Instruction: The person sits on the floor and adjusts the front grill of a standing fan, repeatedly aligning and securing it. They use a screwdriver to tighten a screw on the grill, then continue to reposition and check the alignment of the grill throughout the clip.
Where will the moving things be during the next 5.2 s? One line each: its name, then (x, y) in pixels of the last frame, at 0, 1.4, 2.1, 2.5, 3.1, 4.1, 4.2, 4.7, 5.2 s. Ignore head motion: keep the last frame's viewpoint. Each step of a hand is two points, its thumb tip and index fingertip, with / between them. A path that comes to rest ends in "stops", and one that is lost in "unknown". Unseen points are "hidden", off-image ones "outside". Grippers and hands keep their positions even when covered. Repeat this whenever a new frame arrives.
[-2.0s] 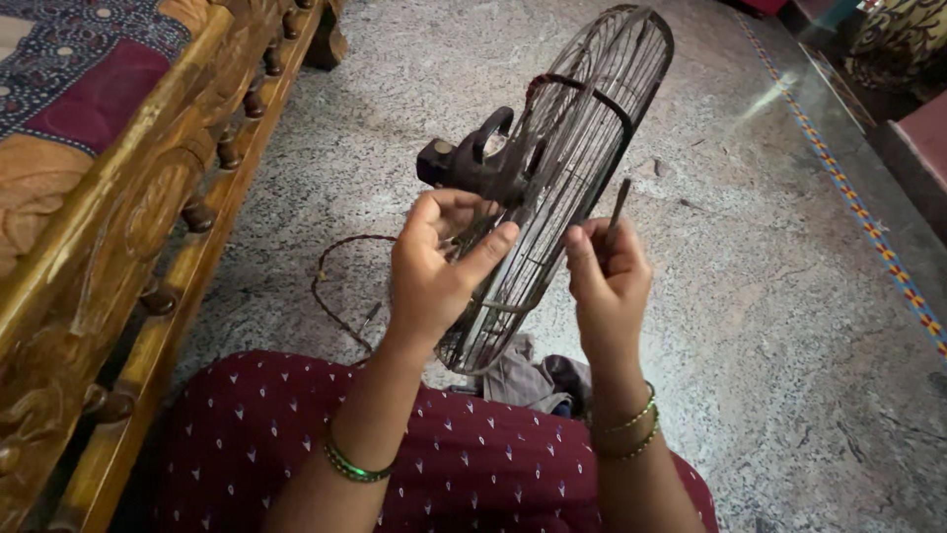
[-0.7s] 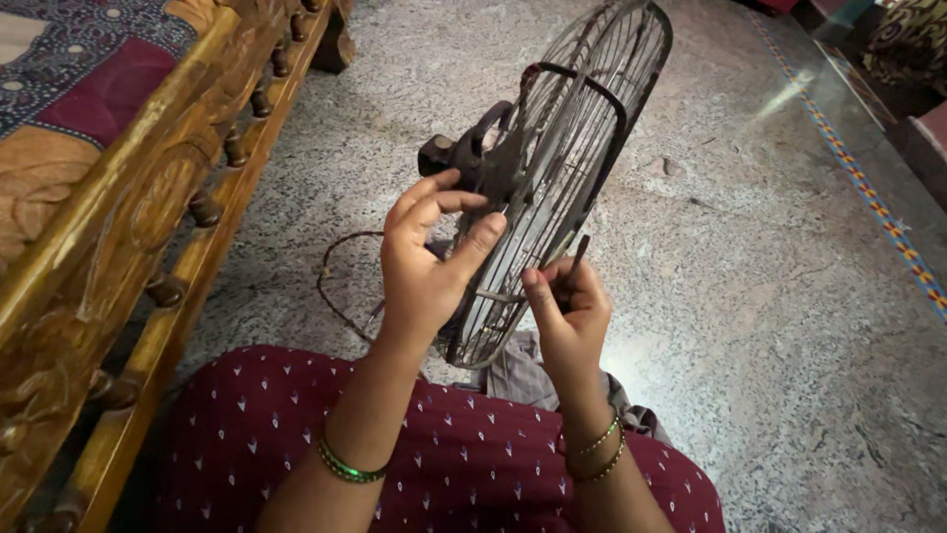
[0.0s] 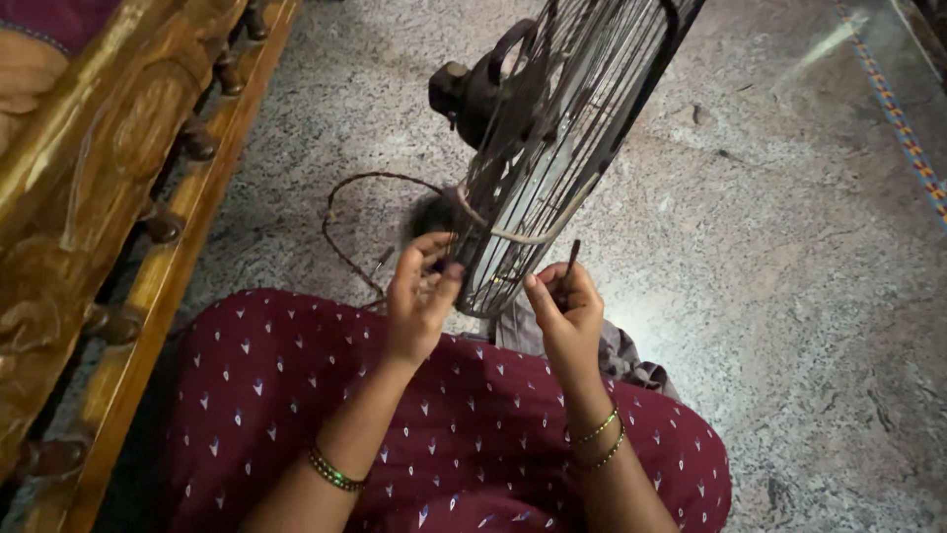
black metal fan with wire grill: (550, 118) (523, 149) (518, 144) (515, 150) (512, 151) (514, 157) (514, 155) (497, 151) (480, 156)
thin dark screwdriver: (568, 272) (477, 332) (460, 306) (461, 305) (463, 303) (460, 307) (461, 308) (461, 309) (569, 293)
left hand: (453, 264)/(447, 234) (374, 254)/(367, 248) (387, 264)/(381, 251) (392, 271)/(389, 265) (369, 270)/(374, 262) (412, 271)/(398, 261) (409, 271)/(397, 259) (396, 263)/(389, 252) (394, 249)/(389, 237)
right hand: (531, 277)/(542, 280) (474, 295)/(475, 302) (484, 270)/(473, 277) (478, 276)/(475, 273) (502, 271)/(490, 284) (497, 274)/(479, 274) (495, 275)/(479, 276) (486, 278)/(470, 269) (554, 284)/(561, 270)

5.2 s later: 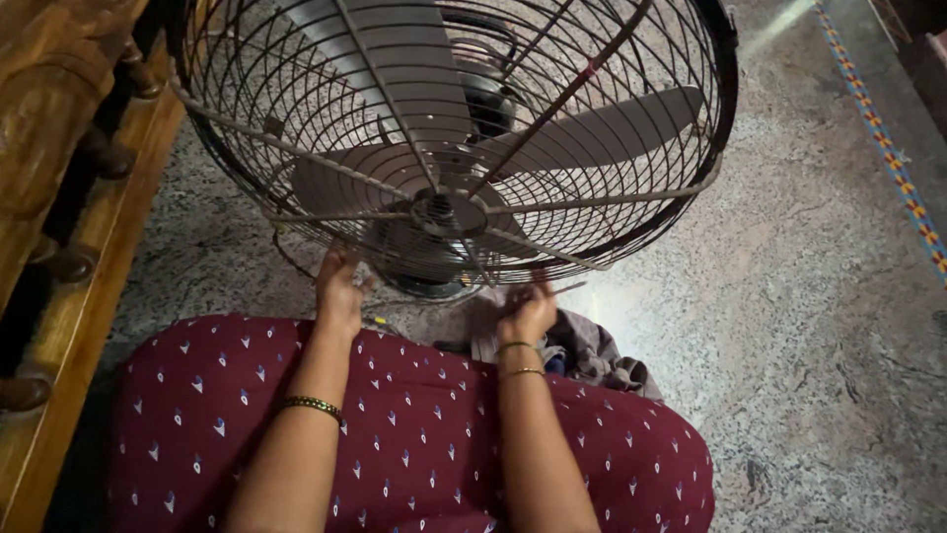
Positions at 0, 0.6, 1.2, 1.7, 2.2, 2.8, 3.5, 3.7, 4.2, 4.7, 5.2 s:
black metal fan with wire grill: (448, 148) (441, 155) (434, 141) (428, 138) (422, 139) (416, 130) (413, 129) stops
thin dark screwdriver: (550, 293) (554, 307) (545, 323) (536, 314) (538, 313) (552, 334) (560, 323) (557, 315) hidden hidden hidden
left hand: (356, 255)/(350, 242) (354, 257)/(349, 241) (501, 287)/(501, 284) (491, 272)/(512, 274) (479, 269)/(497, 268) (474, 270)/(496, 268) (482, 264)/(502, 265) (482, 262)/(503, 267) (484, 265)/(493, 266) (481, 267)/(498, 267) (490, 271)/(495, 268)
right hand: (534, 283)/(541, 269) (569, 268)/(568, 267) (574, 284)/(567, 279) (561, 284)/(558, 272) (563, 286)/(565, 273) (551, 295)/(559, 290) (558, 277)/(552, 277) (562, 271)/(554, 272) (550, 268)/(549, 266) stops

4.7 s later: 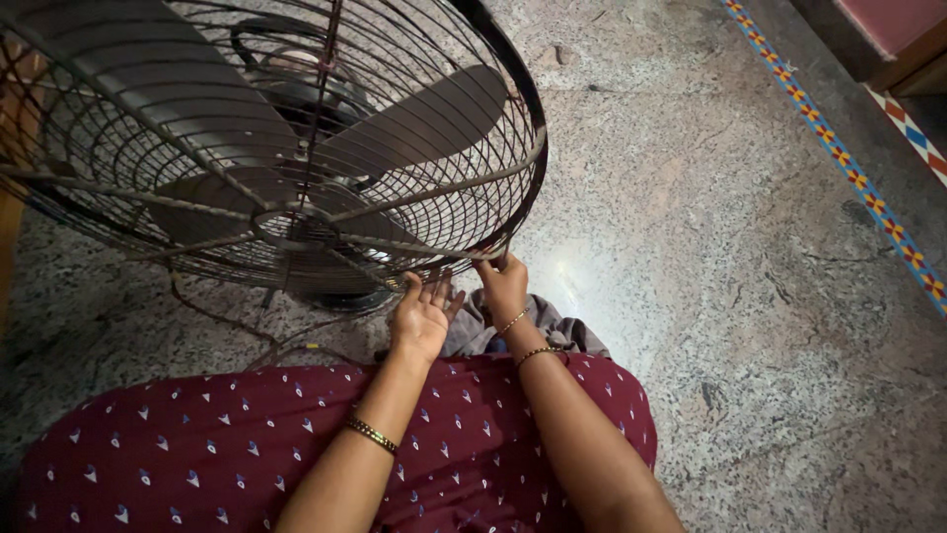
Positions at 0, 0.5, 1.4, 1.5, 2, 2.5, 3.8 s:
black metal fan with wire grill: (291, 160) (293, 159) (278, 152) stops
thin dark screwdriver: hidden hidden (505, 290) (525, 252) (476, 279) (473, 282) (469, 295)
left hand: (408, 276)/(426, 271) (415, 278)/(422, 274) (446, 278)/(445, 260) (445, 283)/(445, 264) (449, 280)/(449, 263) stops
right hand: (476, 256)/(478, 255) (479, 259)/(478, 258) (488, 249)/(484, 258) (518, 225)/(510, 231) (486, 255)/(483, 250) (469, 247)/(464, 256) (469, 253)/(457, 264)

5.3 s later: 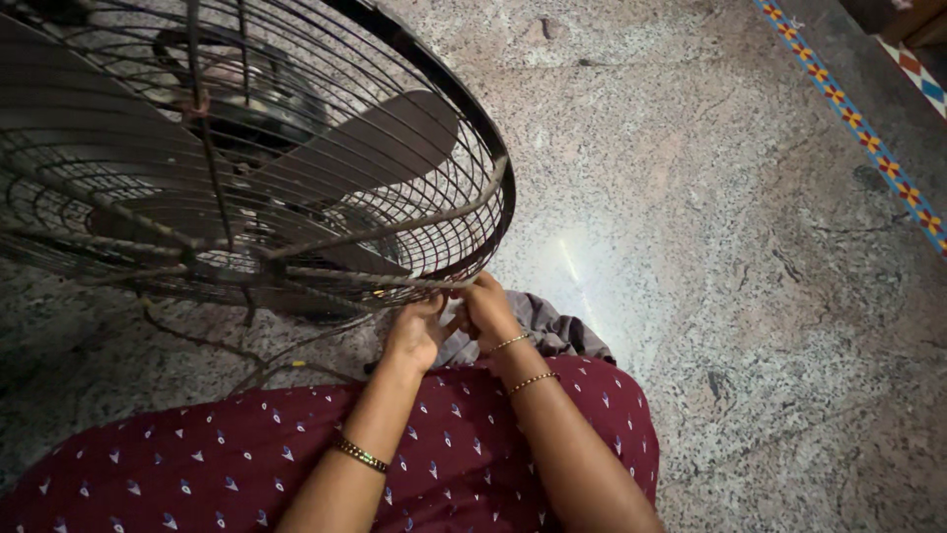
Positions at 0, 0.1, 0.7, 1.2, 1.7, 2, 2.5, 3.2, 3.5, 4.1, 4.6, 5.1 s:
left hand: (438, 300)/(437, 282) (438, 299)/(436, 280) (439, 295)/(438, 278) (441, 294)/(442, 279) (442, 293)/(442, 278) (443, 292)/(443, 275) (444, 289)/(446, 273) (437, 288)/(437, 271) (439, 288)/(437, 271) (439, 281)/(434, 267) (419, 294)/(418, 279) (415, 300)/(411, 289)
right hand: (458, 287)/(457, 285) (459, 287)/(457, 281) (457, 276)/(461, 276) (455, 275)/(455, 271) (456, 276)/(460, 273) (461, 273)/(468, 278) (464, 270)/(468, 274) (461, 276)/(459, 272) (455, 277)/(456, 269) (456, 274)/(456, 270) (443, 282)/(441, 272) (431, 287)/(433, 279)

